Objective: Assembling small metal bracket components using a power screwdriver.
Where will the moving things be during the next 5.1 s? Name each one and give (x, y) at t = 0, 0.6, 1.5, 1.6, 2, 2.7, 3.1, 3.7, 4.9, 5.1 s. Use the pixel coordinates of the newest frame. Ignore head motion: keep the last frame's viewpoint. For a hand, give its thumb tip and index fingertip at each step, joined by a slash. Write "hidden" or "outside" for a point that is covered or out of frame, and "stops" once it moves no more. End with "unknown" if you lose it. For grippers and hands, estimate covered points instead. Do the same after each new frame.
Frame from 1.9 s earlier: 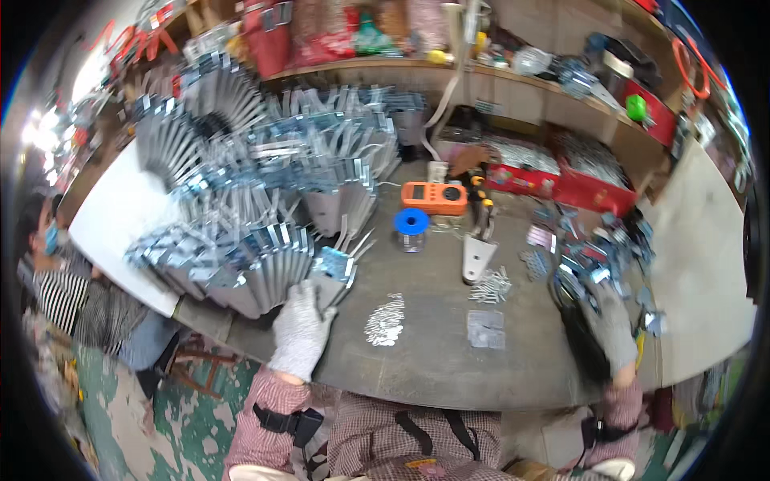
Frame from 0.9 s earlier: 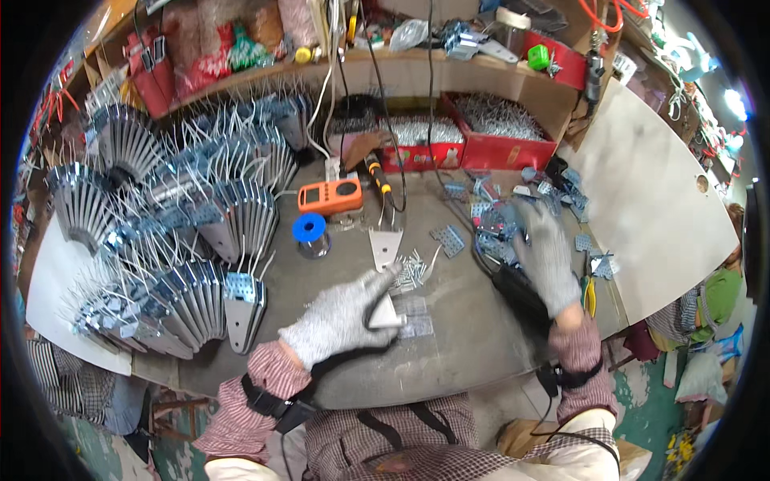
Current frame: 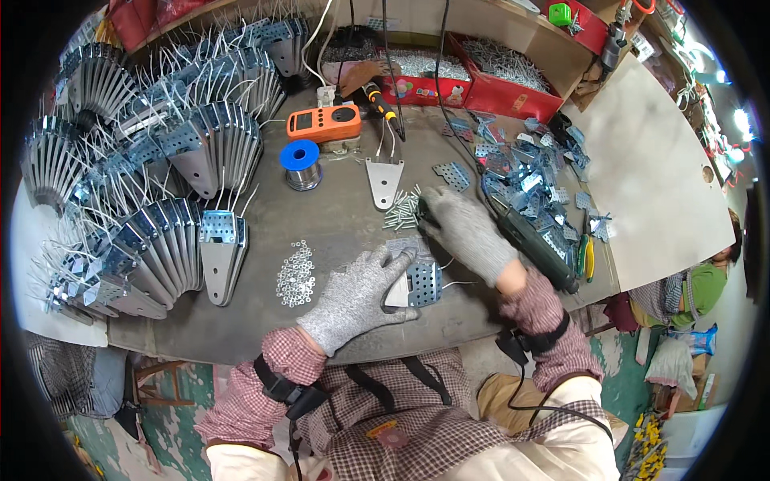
triangular metal plate with white wires: (395, 290) (400, 291) (400, 287) (402, 288) (401, 292) (476, 292) (445, 285) (436, 292) (395, 317) (399, 317)
blue perforated metal bracket: hidden hidden hidden hidden hidden hidden hidden (400, 270) (383, 284) (387, 287)
left hand: (416, 320)/(406, 252) (422, 318)/(403, 257) (421, 312)/(416, 248) (422, 312)/(416, 247) (419, 310)/(412, 250) (488, 297)/(482, 273) (465, 122)/(464, 112) (398, 273)/(389, 235) (402, 347)/(380, 294) (402, 347)/(385, 296)
right hand: (430, 220)/(429, 199) (424, 266)/(413, 247) (424, 213)/(421, 196) (425, 214)/(422, 195) (428, 308)/(411, 292) (456, 326)/(465, 294) (452, 312)/(452, 275) (447, 306)/(440, 260) (508, 267)/(520, 238) (535, 262)/(548, 236)

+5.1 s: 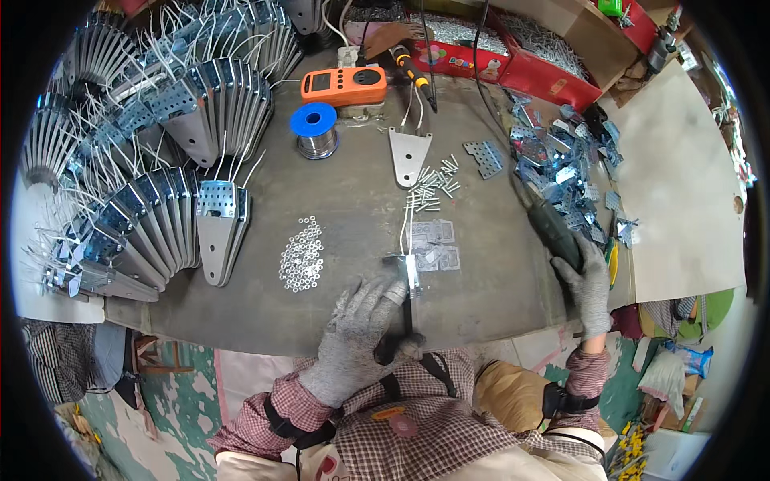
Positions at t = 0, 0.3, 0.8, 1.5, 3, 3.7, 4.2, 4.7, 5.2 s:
dark green power screwdriver: (555, 233) (560, 250) (523, 266) (518, 261) (515, 263) (515, 264) (511, 264) (515, 263) (518, 256)
left hand: (413, 341)/(400, 285) (413, 346)/(393, 282) (412, 347)/(398, 282) (318, 250)/(315, 231) (407, 317)/(394, 298) (402, 306)/(396, 293) (410, 313)/(405, 289) (413, 311)/(405, 290) (398, 319)/(381, 290)
right hand: (560, 259)/(577, 233) (597, 248)/(569, 221) (560, 250)/(546, 239) (556, 245)/(540, 223) (557, 244)/(542, 239) (555, 244)/(539, 234) (553, 240)/(536, 233) (552, 243)/(536, 233) (537, 236)/(522, 222)

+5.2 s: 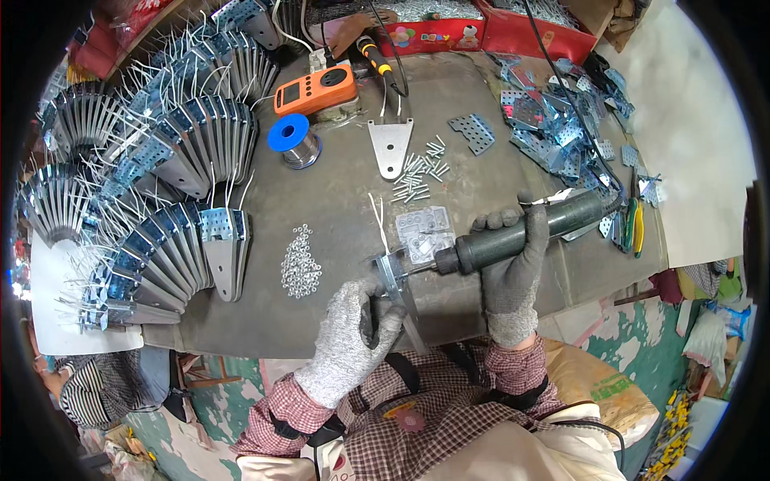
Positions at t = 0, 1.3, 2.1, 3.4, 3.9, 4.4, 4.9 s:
dark green power screwdriver: (520, 234) (503, 232) (501, 234) (507, 237) (550, 176) (565, 210) (565, 210)
triangular metal plate with white wires: (403, 303) (388, 267) (383, 265) (388, 275) (404, 287) (229, 239) (212, 256)
blue perforated metal bracket: (386, 272) (400, 300) (394, 297) (398, 313) (426, 284) (220, 217) (206, 226)
left hand: (398, 314)/(379, 287) (355, 284)/(351, 275) (394, 308)/(376, 264) (380, 307)/(388, 300) (406, 321)/(415, 270) (245, 263)/(213, 251) (392, 147)/(364, 134)
right hand: (538, 210)/(522, 196) (541, 200)/(512, 185) (542, 204)/(514, 191) (547, 217)/(514, 210) (562, 226)/(575, 166) (554, 124)/(540, 100) (517, 147)/(514, 129)

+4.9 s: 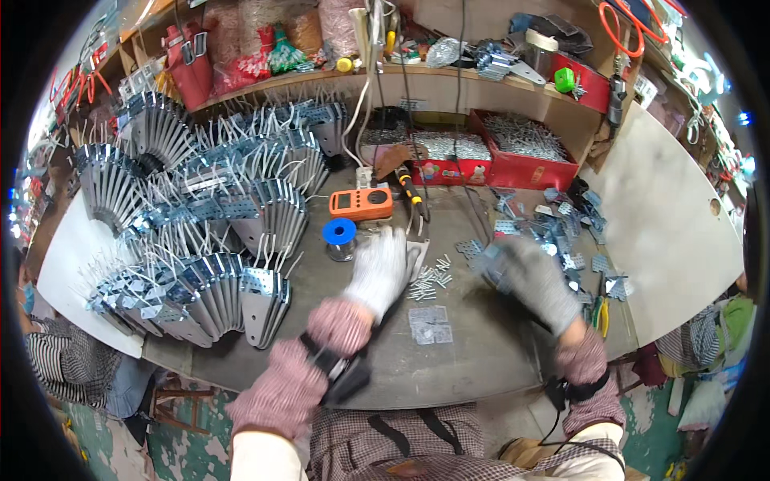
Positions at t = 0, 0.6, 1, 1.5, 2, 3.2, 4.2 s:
triangular metal plate with white wires: (414, 257) (413, 348) (416, 348) stops
blue perforated metal bracket: (488, 261) (476, 313) (435, 344) (442, 339) (440, 343) (438, 341) (446, 335)
left hand: (413, 257)/(393, 244) (421, 361)/(426, 307) (429, 377)/(421, 316) (430, 371)/(423, 317) (433, 370)/(421, 317) (434, 368)/(423, 315) (435, 365)/(433, 310)
right hand: (503, 263)/(502, 250) (491, 305)/(493, 295) (442, 348)/(443, 337) (444, 255)/(447, 244) (434, 315)/(433, 311) (435, 321)/(425, 302) (412, 267)/(413, 257)

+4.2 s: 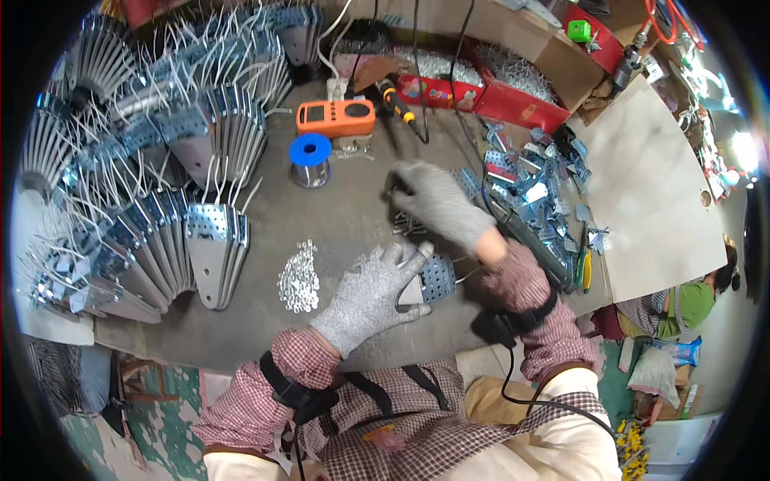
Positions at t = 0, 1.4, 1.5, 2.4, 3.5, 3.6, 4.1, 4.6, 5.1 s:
dark green power screwdriver: (531, 244) (531, 244) (531, 244) (531, 244) (578, 246) (568, 250) (496, 279) stops
triangular metal plate with white wires: (409, 290) (460, 277) (466, 294) (439, 326) (408, 316) (407, 317) (408, 320) stops
blue perforated metal bracket: hidden hidden hidden (415, 291) (396, 287) (394, 289) (392, 287) (399, 286) (399, 286)
left hand: (425, 312)/(421, 249) (510, 184)/(502, 163) (502, 185)/(494, 170) (399, 294)/(402, 259) (406, 347)/(389, 295) (405, 348)/(388, 295) (408, 351)/(385, 297) (364, 300)/(350, 265) (334, 276)/(329, 266)
right hand: (396, 197)/(397, 185) (448, 304)/(459, 278) (447, 306)/(455, 279) (429, 326)/(412, 275) (570, 258)/(559, 236) (569, 256)/(553, 231) (531, 255)/(516, 246) (529, 254)/(514, 235) (523, 251)/(507, 236)

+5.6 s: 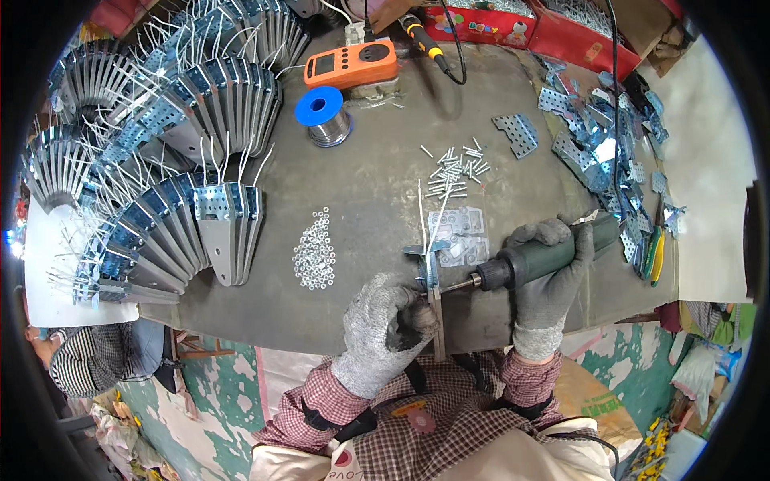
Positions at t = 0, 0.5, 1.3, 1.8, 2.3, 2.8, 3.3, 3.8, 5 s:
triangular metal plate with white wires: (436, 310) (436, 310) (436, 312) (436, 312) (434, 313) (433, 310) (428, 311) (424, 309) (413, 264)
blue perforated metal bracket: (425, 265) (425, 265) (424, 266) (424, 265) (422, 267) (422, 273) (415, 273) (409, 269) (420, 304)
left hand: (430, 304)/(411, 297) (422, 309)/(411, 291) (413, 310)/(411, 291) (407, 309)/(418, 288) (409, 314)/(414, 291) (421, 320)/(414, 298) (424, 315)/(412, 290) (418, 316)/(399, 289) (430, 324)/(421, 262)
right hand: (587, 229)/(572, 218) (590, 232)/(569, 235) (590, 230)/(568, 210) (587, 228)/(565, 207) (585, 226)/(565, 217) (589, 229)/(574, 223) (583, 227)/(568, 219) (572, 221)/(557, 205) (579, 220)/(558, 199)

